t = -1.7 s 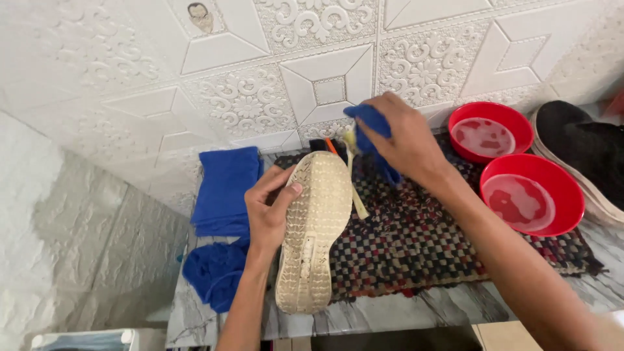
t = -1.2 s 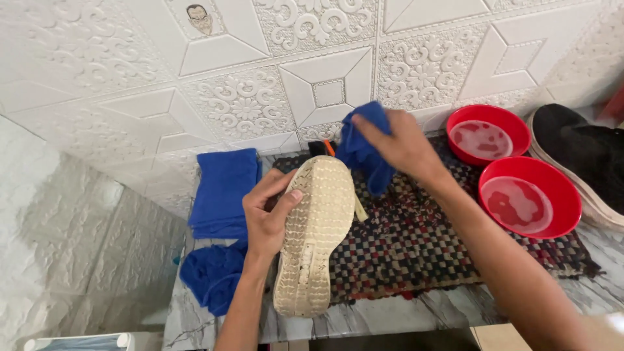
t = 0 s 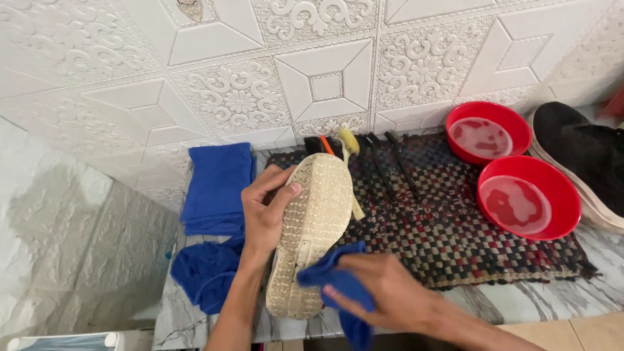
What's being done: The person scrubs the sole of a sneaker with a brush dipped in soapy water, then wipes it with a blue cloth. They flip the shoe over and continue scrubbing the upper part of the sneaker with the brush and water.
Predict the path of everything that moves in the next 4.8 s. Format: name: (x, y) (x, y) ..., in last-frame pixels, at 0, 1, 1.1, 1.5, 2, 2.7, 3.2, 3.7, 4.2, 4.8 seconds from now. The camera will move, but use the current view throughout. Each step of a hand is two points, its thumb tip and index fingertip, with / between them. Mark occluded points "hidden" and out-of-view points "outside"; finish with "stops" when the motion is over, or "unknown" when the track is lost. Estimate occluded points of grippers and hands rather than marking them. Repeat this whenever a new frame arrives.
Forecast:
black sneaker with cream sole: (310, 232) (308, 231) (302, 239) (302, 229) (300, 227) (296, 225) (302, 227) (317, 230) (313, 233) (302, 225)
crumpled blue cloth: (341, 288) (408, 145) (327, 182) (393, 277) (387, 242) (196, 268) (196, 268) (210, 272) (214, 268) (210, 274)
left hand: (296, 184)/(299, 165) (291, 179)/(295, 162) (291, 177)/(295, 165) (282, 173)/(289, 184) (281, 169)/(287, 161) (274, 168)/(277, 156) (261, 212)/(270, 178) (201, 289)/(192, 250) (175, 265)/(180, 287) (173, 241)/(186, 234)
right hand: (326, 290)/(329, 279) (399, 165)/(412, 135) (323, 221)/(316, 186) (399, 233)/(418, 271) (396, 191)/(397, 216) (318, 187)/(329, 162) (276, 282)/(343, 197) (292, 282)/(357, 210) (289, 288)/(350, 211) (303, 279)/(346, 193)

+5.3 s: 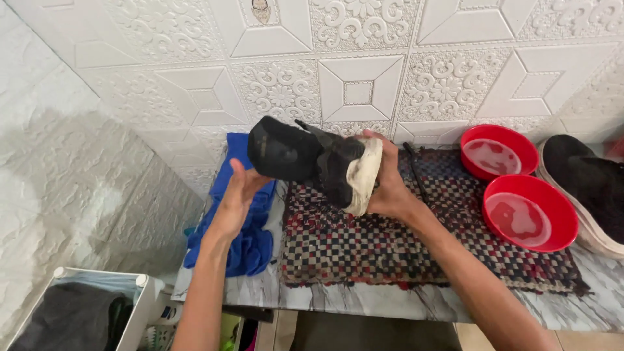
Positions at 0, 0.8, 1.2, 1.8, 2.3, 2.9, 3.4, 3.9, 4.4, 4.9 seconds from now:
black sneaker with cream sole: (317, 166) (311, 160) (316, 169) (320, 169) (319, 171) (318, 172) (318, 174) (320, 173) (325, 175) (328, 174)
black scrubbing brush: (417, 174) (419, 167) (419, 164) (474, 120) (522, 151) (552, 218) (469, 212) (400, 201) (390, 199) (399, 193)
left hand: (232, 159)/(289, 163) (308, 175)/(307, 149) (322, 191)/(318, 154) (331, 196)/(320, 166) (334, 197)/(321, 163) (332, 195)/(317, 166) (337, 193)/(324, 162) (341, 197)/(326, 165) (343, 199)/(327, 169) (347, 201)/(332, 168)
right hand: (338, 198)/(371, 127) (364, 168)/(376, 116) (416, 169)/(425, 163) (481, 130)/(477, 121) (532, 151)/(530, 150) (567, 228)/(575, 216) (484, 220)/(473, 204) (387, 202)/(414, 194) (368, 209)/(396, 184) (381, 202)/(407, 179)

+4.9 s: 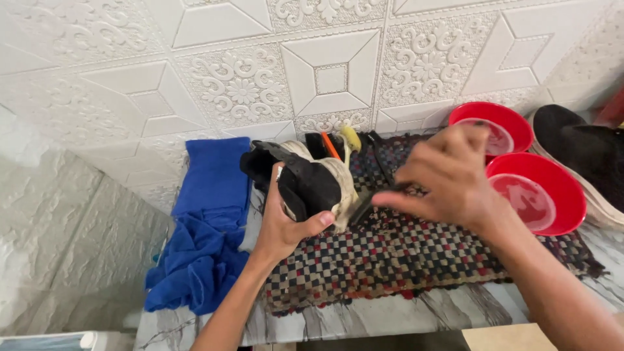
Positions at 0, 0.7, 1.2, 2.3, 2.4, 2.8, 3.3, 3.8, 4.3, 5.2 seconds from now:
black scrubbing brush: (390, 193) (509, 128) (553, 190) (391, 200) (386, 201) (389, 206) (383, 226) (380, 225) (510, 138) (544, 179)
left hand: (330, 212)/(307, 173) (330, 216)/(302, 173) (330, 212)/(296, 175) (334, 210)/(298, 168) (333, 212)/(291, 165) (333, 212)/(306, 170) (338, 225)/(308, 178) (327, 221)/(307, 172) (326, 228)/(303, 165) (314, 210)/(294, 165)
right hand: (370, 207)/(397, 175) (521, 130)/(510, 124) (576, 201)/(579, 185) (375, 209)/(391, 196) (371, 210)/(387, 197) (375, 209)/(393, 202) (366, 232)/(390, 222) (362, 228)/(383, 220) (527, 138)/(511, 136) (580, 188)/(569, 175)

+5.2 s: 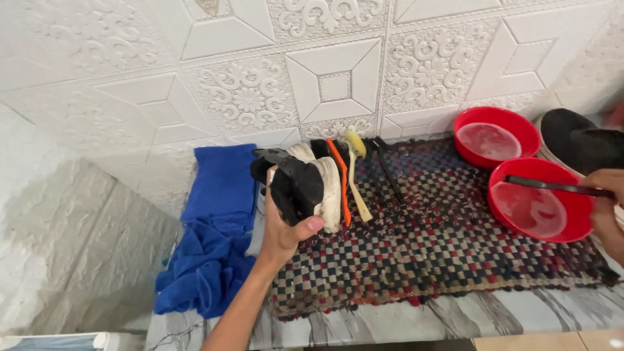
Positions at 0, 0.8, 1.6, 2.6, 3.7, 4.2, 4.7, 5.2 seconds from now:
black sneaker with cream sole: (299, 186) (300, 185) (307, 186) (306, 186) (297, 181) (287, 179) stops
black scrubbing brush: (558, 186) (377, 206) (513, 107) (573, 182) (398, 187) (394, 186) (392, 191) (382, 200)
left hand: (320, 215)/(301, 170) (324, 219)/(302, 168) (329, 222)/(305, 165) (325, 221)/(302, 172) (337, 213)/(297, 169) stops
right hand: (597, 196)/(585, 182) (359, 212)/(374, 205) (530, 116)/(527, 100) (594, 193)/(592, 176) (388, 196)/(400, 181) (382, 191)/(396, 181) (382, 199)/(395, 187) (371, 208)/(383, 192)

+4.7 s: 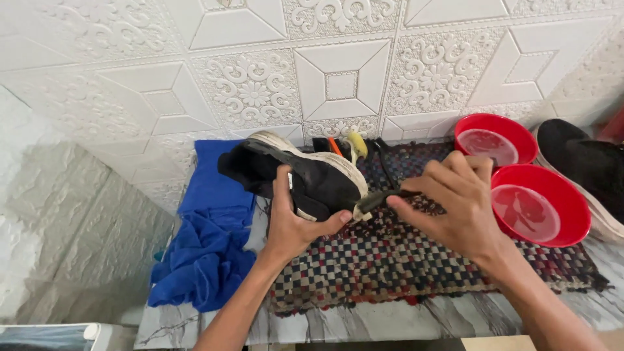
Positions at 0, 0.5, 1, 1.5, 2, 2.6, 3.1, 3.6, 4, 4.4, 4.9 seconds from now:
black sneaker with cream sole: (295, 175) (293, 174) (288, 176) (290, 175) (290, 176) (290, 175) (291, 173) (298, 179) (301, 178) (322, 162) (324, 166)
black scrubbing brush: (400, 193) (389, 202) (409, 178) (398, 198) (392, 205) (397, 195) (408, 186) (522, 141) (552, 203) (535, 177) (413, 181)
left hand: (346, 213)/(304, 175) (344, 214)/(306, 177) (337, 209)/(298, 174) (344, 214)/(301, 176) (340, 215)/(299, 178) (342, 213)/(300, 177) (338, 212)/(296, 170) (329, 214)/(283, 162) (332, 212)/(298, 169) (364, 190)/(332, 155) (365, 187)/(336, 155)
right hand: (389, 200)/(403, 189) (378, 209)/(390, 194) (399, 177)/(417, 176) (385, 205)/(399, 192) (378, 213)/(394, 200) (387, 201)/(402, 190) (397, 195)/(414, 179) (534, 143)/(513, 137) (560, 213)/(565, 189) (561, 193)/(540, 173) (398, 194)/(415, 187)

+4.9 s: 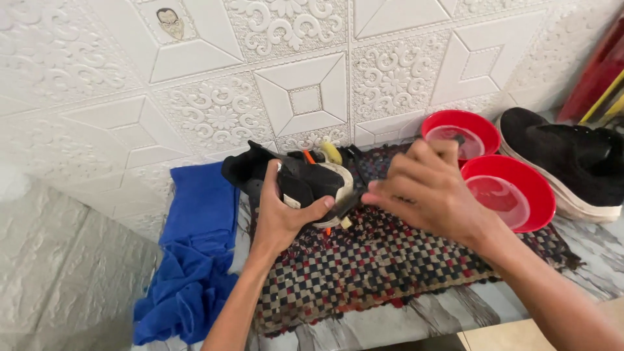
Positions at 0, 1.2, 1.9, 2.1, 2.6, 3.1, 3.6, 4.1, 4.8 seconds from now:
black sneaker with cream sole: (290, 181) (277, 183) (280, 181) (281, 181) (279, 181) (274, 179) (283, 181) stops
black scrubbing brush: (375, 187) (369, 195) (371, 186) (376, 178) (374, 184) (369, 190) (383, 169) (377, 182) (368, 195)
left hand: (330, 198)/(302, 169) (330, 205)/(291, 178) (330, 203)/(295, 173) (330, 203)/(295, 174) (331, 203)/(297, 170) (329, 201)/(288, 174) (324, 198)/(277, 154) (322, 198)/(289, 160) (321, 201)/(290, 176)
right hand: (363, 201)/(378, 193) (344, 212)/(367, 205) (350, 199)/(387, 196) (353, 185)/(395, 189) (347, 201)/(375, 196) (343, 204)/(363, 198) (366, 179)/(383, 162) (359, 196)/(376, 181) (344, 202)/(366, 195)

